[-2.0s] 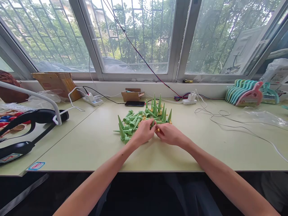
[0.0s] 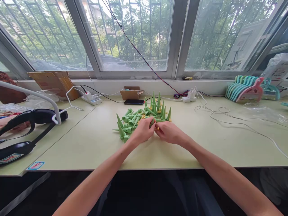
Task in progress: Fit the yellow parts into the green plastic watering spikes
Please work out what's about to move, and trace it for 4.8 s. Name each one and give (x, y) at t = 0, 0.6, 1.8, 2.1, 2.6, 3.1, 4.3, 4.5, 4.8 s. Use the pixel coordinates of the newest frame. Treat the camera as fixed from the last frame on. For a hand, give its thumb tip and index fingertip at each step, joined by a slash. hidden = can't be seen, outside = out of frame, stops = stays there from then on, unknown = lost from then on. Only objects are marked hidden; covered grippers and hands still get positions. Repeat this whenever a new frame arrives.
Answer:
green plastic watering spike: (152, 122) (152, 122) (149, 116) stops
left hand: (155, 124)/(155, 127) (156, 123)/(156, 126) (153, 117)/(153, 120) (153, 116)/(152, 120) (152, 116)/(151, 120) (153, 116)/(152, 119) stops
right hand: (157, 130)/(160, 134) (156, 128)/(160, 133) (159, 122)/(157, 125) (158, 122)/(157, 125) (158, 121)/(162, 128) (158, 119)/(164, 126) (158, 117)/(159, 124) stops

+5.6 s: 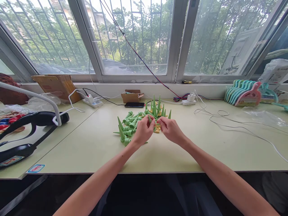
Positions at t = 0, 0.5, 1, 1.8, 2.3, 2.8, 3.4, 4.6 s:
green plastic watering spike: (150, 119) (150, 120) (149, 120) (150, 120) (150, 120) (151, 121) (152, 122) (153, 126)
left hand: (155, 120)/(155, 122) (155, 121)/(155, 122) (154, 121)/(154, 122) (155, 121)/(155, 122) (155, 120)/(154, 122) (156, 122)/(156, 123) (157, 123)/(156, 124) (156, 127)/(157, 129)
right hand: (160, 121)/(160, 127) (159, 121)/(160, 128) (159, 123)/(158, 127) (158, 123)/(161, 130) (157, 124)/(159, 129) (157, 126)/(158, 131) (157, 128)/(159, 132) (157, 131)/(162, 135)

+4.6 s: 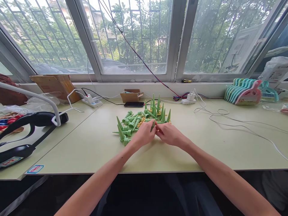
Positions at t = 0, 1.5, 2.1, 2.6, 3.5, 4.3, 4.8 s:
green plastic watering spike: (153, 125) (152, 122) stops
left hand: (156, 127)/(157, 128) (157, 122)/(157, 125) stops
right hand: (156, 131)/(161, 135) (157, 125)/(158, 131) (158, 125)/(159, 131) (157, 125)/(161, 131) (157, 126)/(160, 131) stops

